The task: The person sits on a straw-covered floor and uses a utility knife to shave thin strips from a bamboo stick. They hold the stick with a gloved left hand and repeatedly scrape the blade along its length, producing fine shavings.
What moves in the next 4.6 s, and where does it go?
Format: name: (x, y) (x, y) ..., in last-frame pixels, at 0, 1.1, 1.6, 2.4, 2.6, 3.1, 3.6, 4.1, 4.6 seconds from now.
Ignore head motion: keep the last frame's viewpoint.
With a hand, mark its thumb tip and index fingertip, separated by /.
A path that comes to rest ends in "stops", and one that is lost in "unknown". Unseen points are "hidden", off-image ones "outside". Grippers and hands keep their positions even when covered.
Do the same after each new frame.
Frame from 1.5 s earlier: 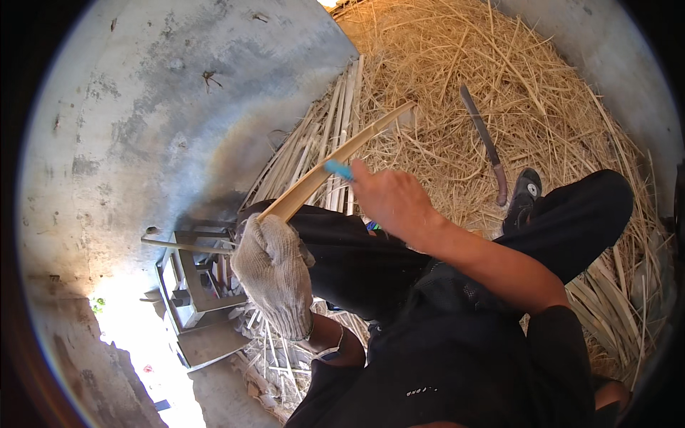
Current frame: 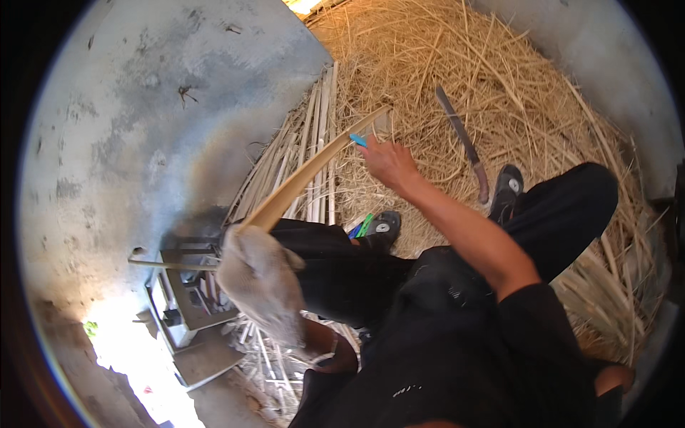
long bamboo strip: (315, 167) (314, 174) (317, 172) (317, 179) (322, 175) (320, 175) (328, 167) (342, 165) (336, 165)
blue utility knife: (361, 141) (316, 192) (322, 181) (306, 191) (328, 171) (349, 154) (354, 146) (387, 125) (364, 131)
left hand: (245, 211)/(267, 229) (259, 231)/(283, 245) (256, 230)/(282, 248) (252, 232)/(273, 247) (254, 231)/(275, 246) (248, 232)/(276, 254) (254, 232)/(280, 254) (270, 240)/(287, 263) (266, 230)/(283, 256)
right hand: (360, 140)/(372, 140) (320, 214)/(335, 206) (332, 192)/(345, 186) (321, 201)/(335, 193) (334, 186)/(345, 180) (348, 166)/(357, 158) (358, 157)/(370, 153) (400, 135)/(403, 129) (366, 139)/(373, 137)

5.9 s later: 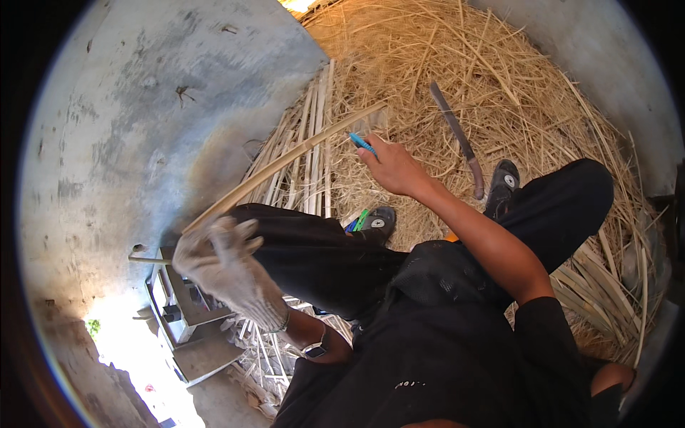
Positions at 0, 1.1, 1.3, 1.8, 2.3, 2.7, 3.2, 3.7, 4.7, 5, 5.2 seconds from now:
long bamboo strip: (286, 162) (276, 155) (269, 145) (288, 163) (288, 175) (291, 175) (298, 185) (302, 186) (309, 168) stops
blue utility knife: (363, 144) (331, 146) (363, 181) (375, 166) (351, 197) (321, 165) (354, 196) (328, 173) (351, 151) (366, 146) (352, 146)
left hand: (214, 218)/(201, 220) (215, 217)/(209, 207) (210, 191)/(199, 183) (242, 243)/(212, 217) (258, 240)/(216, 221) (262, 251)/(211, 221) (261, 254)/(221, 234) (252, 267)/(238, 259) (256, 253)/(234, 244) (257, 251)/(237, 246) (252, 247)/(233, 243)
right hand: (360, 149)/(368, 148) (338, 158)/(337, 141) (367, 186)/(364, 174) (373, 168)/(372, 155) (355, 200)/(349, 176) (345, 181)/(331, 159) (364, 212)/(343, 181) (335, 187)/(330, 155) (361, 169)/(357, 151) (381, 159)/(375, 143) (370, 162)/(359, 141)

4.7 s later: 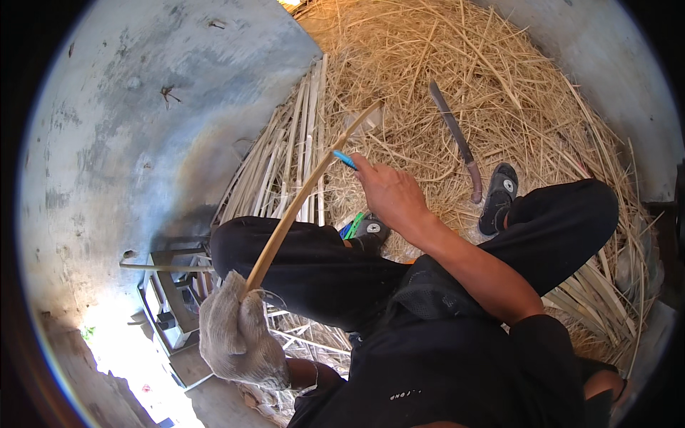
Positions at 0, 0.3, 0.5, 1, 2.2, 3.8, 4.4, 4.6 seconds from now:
long bamboo strip: (305, 190) (304, 192) (301, 191) (289, 184) (283, 208) (292, 210) (293, 200) (297, 199)
blue utility knife: (347, 160) (362, 153) (348, 154) (384, 132) (281, 273) (306, 237) (299, 235) (303, 231)
left hand: (253, 287)/(228, 278) (254, 286)/(231, 280) (248, 284)/(227, 277) (212, 277)/(204, 265) (240, 288)/(232, 283) (248, 282)/(242, 289) (240, 277)/(232, 278) (241, 281)/(233, 270)
right hand: (358, 180)/(353, 161) (378, 167)/(372, 150) (366, 171)/(356, 148) (390, 147)/(393, 142) (295, 294)/(300, 274) (319, 257)/(335, 250) (316, 251)/(331, 243) (316, 250)/(332, 238)

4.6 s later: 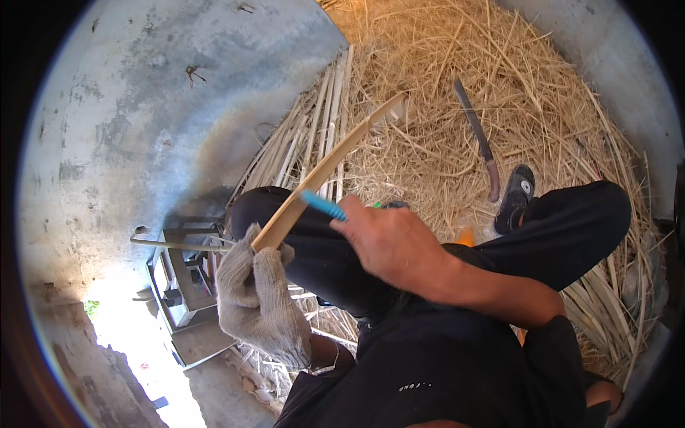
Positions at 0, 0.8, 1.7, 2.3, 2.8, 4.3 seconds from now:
blue utility knife: (325, 207) (308, 215) (357, 172) (331, 197) (318, 188) (347, 161)
left hand: (261, 248)/(253, 237) (264, 248)/(248, 230) (275, 244)/(257, 226) (275, 241)/(259, 225) (258, 236)/(248, 218) (274, 231)/(260, 215)
right hand: (337, 225)/(354, 216) (322, 233)/(340, 225) (360, 191)/(373, 189) (341, 217)/(356, 208) (332, 203)/(349, 199) (347, 173)/(365, 173)

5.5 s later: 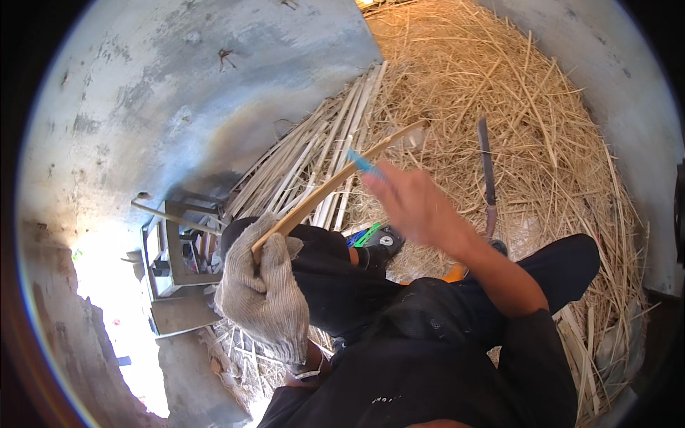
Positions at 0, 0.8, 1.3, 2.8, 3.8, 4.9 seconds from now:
long bamboo strip: (334, 183) (339, 193) (336, 193) (340, 191) (334, 196) (339, 200)
blue utility knife: (366, 166) (377, 178) (360, 187) (359, 193) stops
left hand: (272, 237)/(262, 221) (276, 244)/(272, 231) (273, 245)/(269, 234) (282, 245)/(265, 234) (279, 249)/(265, 237) (280, 255)/(272, 237)
right hand: (366, 181)/(377, 183) (370, 187)/(386, 192) (362, 200)/(374, 203) (359, 209)/(376, 220) (360, 204)/(376, 218) (357, 205)/(371, 208)

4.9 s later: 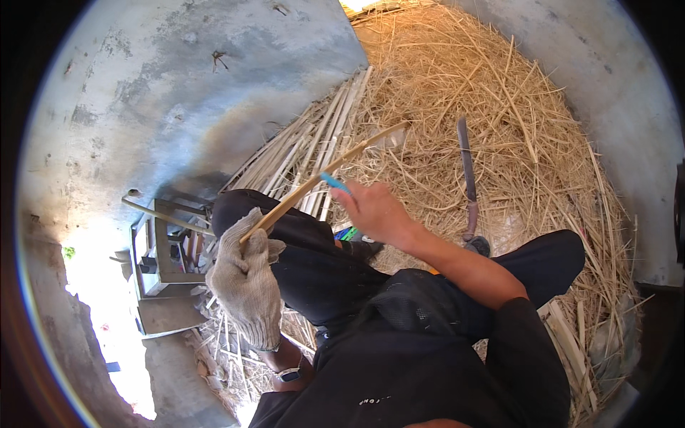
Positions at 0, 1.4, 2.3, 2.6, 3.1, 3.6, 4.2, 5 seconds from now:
blue utility knife: (336, 185) (427, 130) (331, 200) (338, 187) (329, 206) (365, 196) (328, 220) (345, 191)
left hand: (260, 228)/(254, 212) (281, 234)/(273, 218) (266, 226)/(263, 218) (268, 222)/(266, 216) (278, 227)/(273, 214) (271, 221)/(264, 209) (285, 231)/(271, 218) (269, 226)/(268, 225)
right hand: (336, 191)/(351, 197) (423, 133)/(432, 151) (330, 209)/(350, 222) (334, 197)/(352, 212) (328, 216)/(351, 229) (364, 204)/(387, 208) (326, 233)/(343, 227) (347, 204)/(363, 204)

